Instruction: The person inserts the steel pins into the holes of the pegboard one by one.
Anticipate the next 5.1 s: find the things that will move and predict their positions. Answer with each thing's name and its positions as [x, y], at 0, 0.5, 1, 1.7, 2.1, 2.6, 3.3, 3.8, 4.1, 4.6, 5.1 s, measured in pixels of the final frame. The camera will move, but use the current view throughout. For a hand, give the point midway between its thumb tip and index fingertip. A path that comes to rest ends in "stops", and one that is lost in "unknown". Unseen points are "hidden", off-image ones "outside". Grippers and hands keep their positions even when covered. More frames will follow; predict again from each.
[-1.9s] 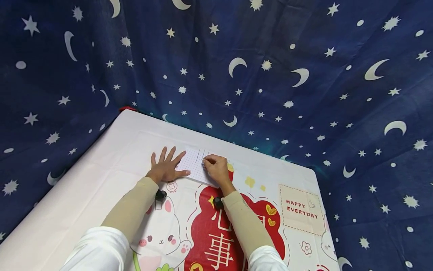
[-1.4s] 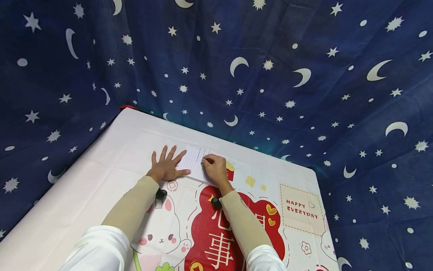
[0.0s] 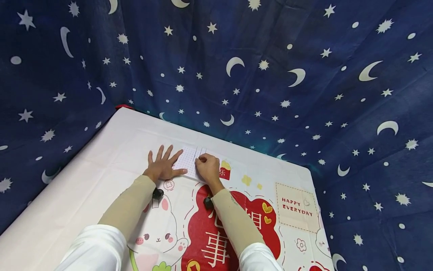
thin steel pin: hidden hidden hidden hidden hidden [232, 191] [229, 191] [230, 189] [230, 181] [221, 169] [214, 157]
right hand: [197, 159] [206, 159] [230, 173] [237, 193] [237, 193] [236, 193] [232, 193] [233, 189] [231, 183] [222, 168] [215, 154]

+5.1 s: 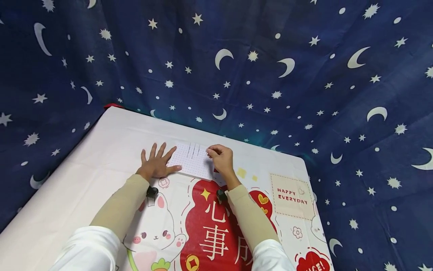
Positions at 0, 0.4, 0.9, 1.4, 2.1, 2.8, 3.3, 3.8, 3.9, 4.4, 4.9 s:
right hand: [208, 150] [206, 146] [205, 147] [205, 148] [204, 149] [203, 149] [205, 149] [219, 155] [222, 161] [226, 189] [225, 193]

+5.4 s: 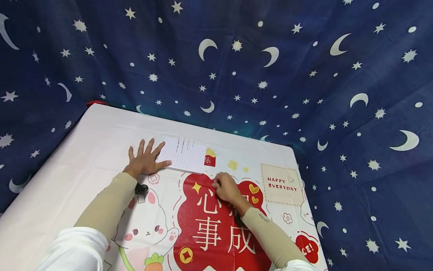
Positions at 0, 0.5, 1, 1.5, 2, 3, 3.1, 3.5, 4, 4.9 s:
thin steel pin: [214, 181] [213, 178] [203, 164] [195, 156] [193, 151] [192, 153] stops
right hand: [214, 187] [214, 180] [203, 164] [195, 154] [194, 148] [192, 150] stops

